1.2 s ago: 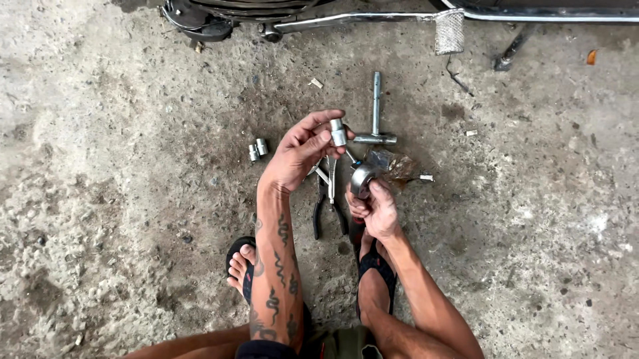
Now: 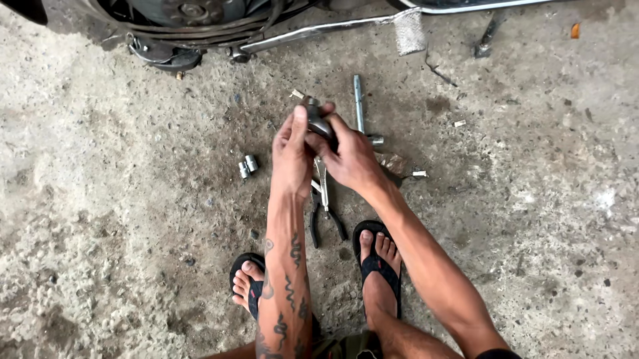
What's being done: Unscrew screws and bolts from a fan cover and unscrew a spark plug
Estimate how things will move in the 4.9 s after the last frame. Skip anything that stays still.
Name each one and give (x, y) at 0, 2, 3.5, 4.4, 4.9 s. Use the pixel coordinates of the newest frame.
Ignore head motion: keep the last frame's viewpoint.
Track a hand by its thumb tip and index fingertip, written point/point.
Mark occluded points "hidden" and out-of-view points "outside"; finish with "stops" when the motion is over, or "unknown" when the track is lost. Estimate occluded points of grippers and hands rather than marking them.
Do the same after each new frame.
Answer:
ratchet wrench with black handle: (324, 130) (350, 0) (316, 161) (313, 182) (319, 182)
chrome socket: (312, 104) (284, 33) (273, 148) stops
left hand: (300, 110)/(313, 101) (288, 56)/(272, 30) (274, 57)/(279, 27) (353, 62)/(349, 63) outside
right hand: (307, 140)/(316, 131) (364, 5)/outside (339, 171)/(352, 159) (329, 198)/(337, 185) outside

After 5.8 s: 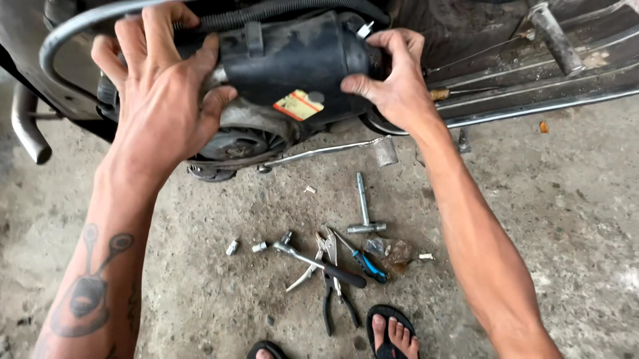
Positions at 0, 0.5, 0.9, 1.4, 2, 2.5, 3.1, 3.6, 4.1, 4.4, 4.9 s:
left hand: (233, 97)/(210, 49) (246, 103)/(218, 40) (304, 169)/(307, 163) (291, 162)/(288, 151) (292, 149)/(299, 152) (292, 147)/(300, 157) (298, 157)/(295, 148) (292, 157)/(293, 148) (288, 157)/(291, 147) (287, 156)/(293, 146) (298, 160)/(296, 151)
right hand: (343, 83)/(369, 44) (397, 54)/(358, 54) (345, 185)/(336, 182) (315, 141)/(310, 146) (309, 136)/(306, 142) (306, 137)/(303, 142) (312, 140)/(308, 147) (307, 136)/(310, 136) (302, 129)/(309, 136) (304, 129)/(307, 139) (311, 132)/(304, 139)

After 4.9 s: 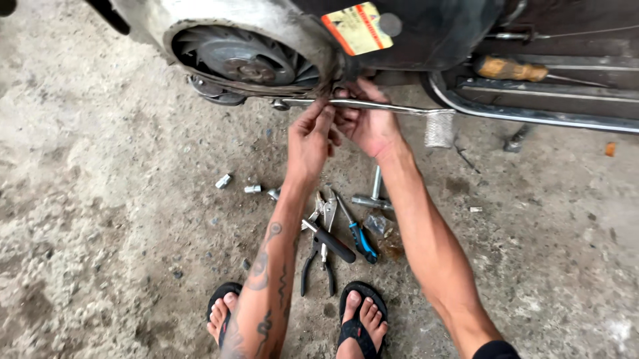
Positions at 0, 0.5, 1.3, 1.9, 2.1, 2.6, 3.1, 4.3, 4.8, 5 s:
ratchet wrench with black handle: (315, 229) (315, 229) (315, 229) (315, 229) (315, 229) (318, 226) (309, 210) (301, 209) stops
chrome socket: hidden hidden hidden hidden hidden (288, 187) (271, 186) (248, 211) hidden hidden
T-shaped spark plug wrench: (376, 186) (376, 186) (376, 186) (376, 186) (376, 186) (376, 186) (376, 186) (423, 212) outside outside
small crumpled plastic bag: (383, 232) (383, 232) (383, 232) (383, 232) (383, 232) (386, 227) (410, 223) hidden (425, 239) (425, 239)
left hand: (330, 109)/(331, 97) (330, 124)/(336, 94) (340, 137)/(339, 94) (347, 158)/(342, 131) (348, 171)/(347, 151) (331, 236)/(328, 221) (314, 220)/(316, 207) (427, 240)/(416, 226) outside outside
right hand: (356, 77)/(344, 84) (436, 118)/(411, 130) (423, 138)/(411, 151) (446, 140)/(440, 148) (436, 143)/(430, 150) (379, 242)/(389, 217) (413, 225)/(421, 217) (424, 208)/(426, 208) outside outside

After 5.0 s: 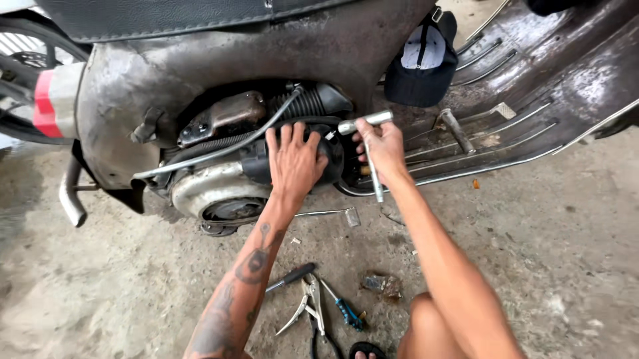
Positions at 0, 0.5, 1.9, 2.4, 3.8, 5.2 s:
T-shaped spark plug wrench: (370, 148) (350, 150) (352, 130) (352, 133) (342, 140) (351, 134)
left hand: (318, 154)/(312, 141) (313, 155)/(310, 146) (317, 146)/(311, 146) (311, 143)/(309, 141) (313, 143)/(309, 142) (317, 140)/(311, 139)
right hand: (359, 120)/(361, 126) (330, 124)/(334, 139) (346, 142)/(354, 132) (345, 139)/(346, 132) (333, 119)/(347, 127) (362, 140)/(365, 134)

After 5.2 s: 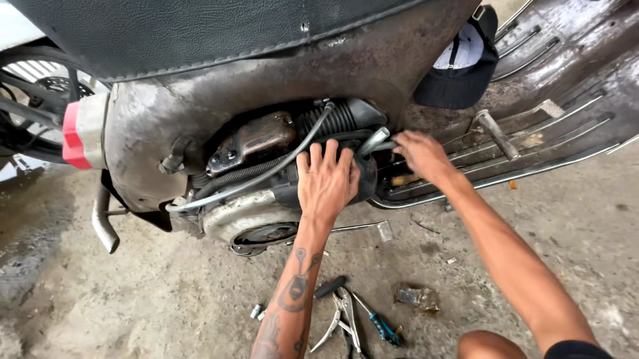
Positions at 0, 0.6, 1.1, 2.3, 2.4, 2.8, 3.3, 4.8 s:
T-shaped spark plug wrench: (379, 144) (388, 136) (376, 167) (378, 142) (378, 143) (378, 145) (379, 147) (381, 176)
left hand: (350, 162)/(344, 161) (348, 164)/(344, 160) (348, 162)/(343, 159) (426, 162)/(427, 163) (423, 163)/(424, 161) (413, 163)/(412, 156) (413, 168)/(416, 165) (396, 209)/(395, 210)
right hand: (393, 152)/(395, 144) (388, 137)/(392, 121) (367, 139)/(381, 137) (375, 149)/(376, 136) (375, 150)/(376, 139) (376, 150)/(374, 140) (378, 149)/(376, 137) (377, 146)/(384, 143)

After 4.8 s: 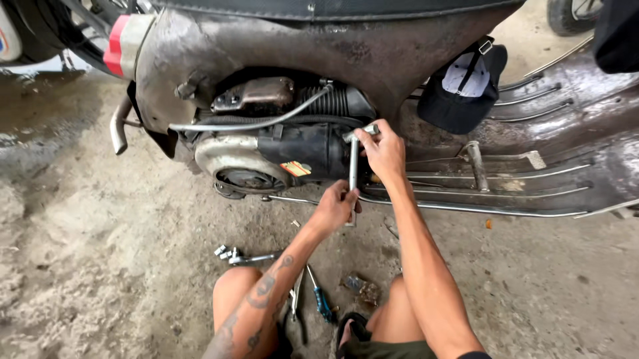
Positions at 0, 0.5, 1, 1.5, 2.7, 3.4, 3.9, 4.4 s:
T-shaped spark plug wrench: (354, 158) (356, 157) (363, 145) (353, 141) (352, 152) (350, 141) (361, 136) (353, 154)
left hand: (357, 191)/(358, 192) (361, 190)/(361, 184) (356, 186)/(362, 179) (339, 160)/(340, 144) (328, 151)/(331, 144) (343, 181)/(344, 162) (389, 171)/(387, 165) (352, 189)/(348, 178)
right hand: (358, 130)/(366, 131) (362, 132)/(365, 126) (379, 125)/(381, 121) (375, 124)/(376, 130) (359, 123)/(366, 122) (353, 123)/(361, 124) (357, 135)/(360, 121) (360, 130)/(368, 129)

